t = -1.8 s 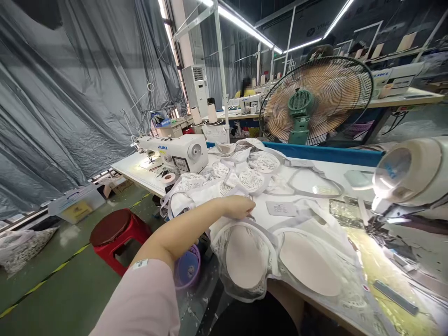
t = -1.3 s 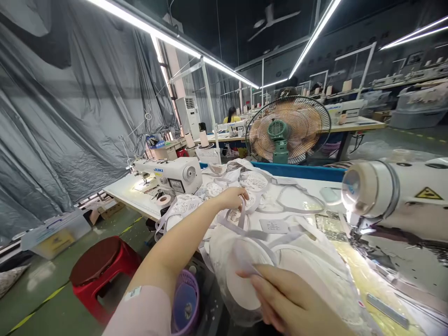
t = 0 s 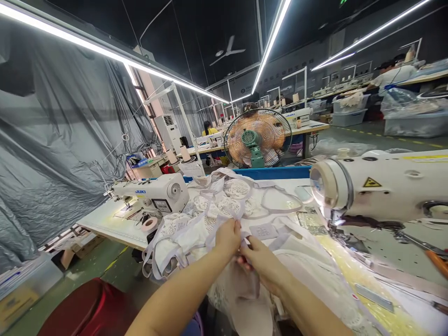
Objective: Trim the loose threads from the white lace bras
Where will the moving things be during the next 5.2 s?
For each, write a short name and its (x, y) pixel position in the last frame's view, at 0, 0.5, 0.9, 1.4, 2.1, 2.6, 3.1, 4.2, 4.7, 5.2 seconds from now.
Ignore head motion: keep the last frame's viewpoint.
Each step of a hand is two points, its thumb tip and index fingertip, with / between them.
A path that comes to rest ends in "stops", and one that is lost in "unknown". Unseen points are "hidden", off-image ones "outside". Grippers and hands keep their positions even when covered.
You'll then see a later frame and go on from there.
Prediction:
left hand: (237, 223)/(239, 230) (249, 236)/(253, 235) (255, 239)/(262, 238) (257, 249)/(260, 229) (254, 239)/(248, 239) (263, 249)/(250, 245) (256, 225)/(254, 247) (219, 216)/(215, 221) (236, 231)/(239, 228) (266, 249)/(265, 252)
right hand: (234, 245)/(237, 248) (267, 239)/(259, 222) (266, 223)/(269, 229) (258, 248)/(262, 248) (261, 242)/(266, 215) (263, 253)/(261, 260) (262, 244)/(255, 226) (319, 306)/(323, 324) unknown

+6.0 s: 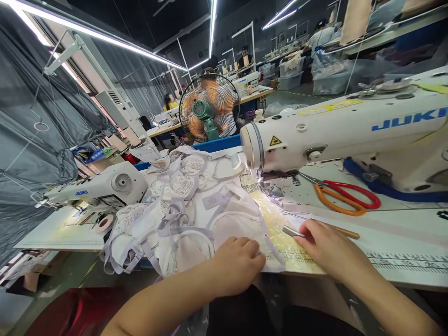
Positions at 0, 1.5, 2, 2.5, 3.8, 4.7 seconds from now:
white padded lace bra with lilac label: (221, 235) (254, 261) (266, 268) (263, 263) (256, 265) (254, 264)
small flat metal blade: (293, 232) (252, 236) (261, 228) (265, 226) hidden (244, 239)
left hand: (259, 271)/(261, 263) (250, 253)/(243, 253) (253, 252)/(249, 237) (236, 238)/(239, 236) (232, 251)/(234, 251) (232, 256)/(238, 247)
right hand: (298, 236)/(305, 239) (256, 238)/(252, 243) (266, 230)/(262, 235) (264, 225)/(265, 229) unknown

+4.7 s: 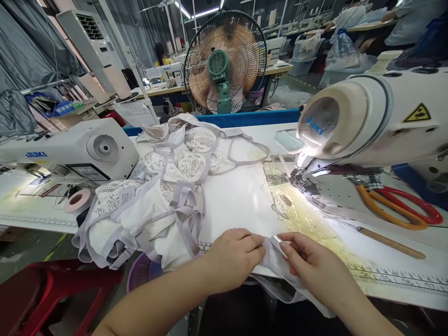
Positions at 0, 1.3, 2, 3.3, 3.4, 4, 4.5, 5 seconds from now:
white padded lace bra with lilac label: (274, 266) (275, 265) (276, 267) (275, 264) (274, 263) (274, 263) (276, 261) (279, 258)
left hand: (258, 261)/(266, 251) (259, 261)/(266, 252) (257, 262)/(266, 252) (258, 262)/(267, 249) (257, 262)/(267, 249) (257, 261)/(268, 250) (262, 262)/(267, 250) (265, 256)/(274, 252)
right hand: (279, 243)/(276, 242) (279, 241)/(277, 245) (282, 243)/(279, 251) (282, 242)/(279, 251) (282, 242)/(279, 251) (283, 242)/(279, 250) (280, 243)/(277, 252) (286, 246)/(281, 249)

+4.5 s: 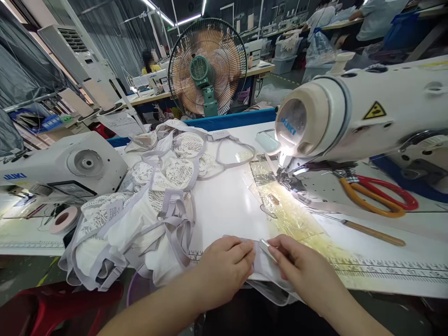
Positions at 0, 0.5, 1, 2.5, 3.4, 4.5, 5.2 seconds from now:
white padded lace bra with lilac label: (265, 267) (268, 264) (268, 273) (268, 273) (268, 274) (271, 276) (273, 278)
small flat metal blade: (266, 246) (266, 248) (266, 249) (265, 250) (264, 251) (266, 252) (273, 239)
left hand: (251, 269)/(256, 255) (254, 263)/(263, 257) (256, 273)/(258, 259) (257, 274)/(258, 256) (257, 274)/(260, 256) (257, 275)/(262, 256) (263, 275)/(259, 258)
right hand: (269, 247)/(267, 257) (274, 250)/(270, 253) (269, 250)/(271, 260) (273, 249)/(271, 262) (270, 249)/(269, 262) (273, 249)/(267, 259) (281, 240)/(271, 239)

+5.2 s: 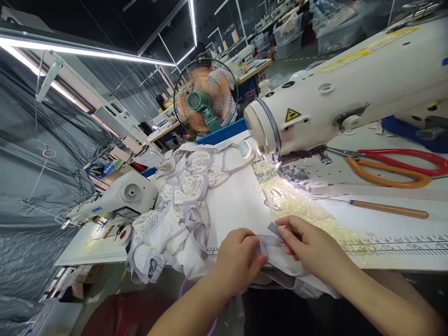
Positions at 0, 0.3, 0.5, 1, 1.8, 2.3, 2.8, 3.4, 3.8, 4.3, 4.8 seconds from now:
white padded lace bra with lilac label: (277, 261) (284, 262) (284, 262) (266, 265) (274, 311) (283, 318) (284, 307) (286, 318) (295, 324) (291, 314) (293, 321)
small flat metal blade: (274, 229) (286, 225) (286, 224) (296, 230) stops
left hand: (267, 260)/(263, 246) (270, 271)/(267, 246) (267, 264)/(266, 247) (258, 255)/(253, 245) (262, 299)/(278, 323) (270, 304)/outside (281, 311)/outside (280, 312)/outside (287, 325)/outside (287, 335)/(295, 333) outside
right hand: (277, 227)/(274, 229) (287, 223)/(289, 225) (291, 221)/(306, 229) (275, 249)/(275, 256) (285, 332)/(289, 331) (297, 328)/outside (292, 329)/outside outside outside (309, 333)/outside unknown

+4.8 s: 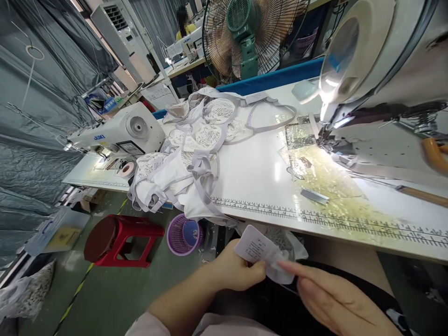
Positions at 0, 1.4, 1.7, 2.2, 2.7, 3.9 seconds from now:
white padded lace bra with lilac label: (279, 260) (280, 253) (272, 236) (268, 227) (266, 224) (257, 225)
small flat metal blade: (314, 196) (314, 196) (314, 196) (314, 196) (314, 196) (248, 202)
left hand: (262, 268)/(265, 271) (278, 257)/(267, 257) (264, 232)/(253, 219) (255, 215)/(233, 183) (251, 208)/(260, 206) (240, 199)/(248, 197)

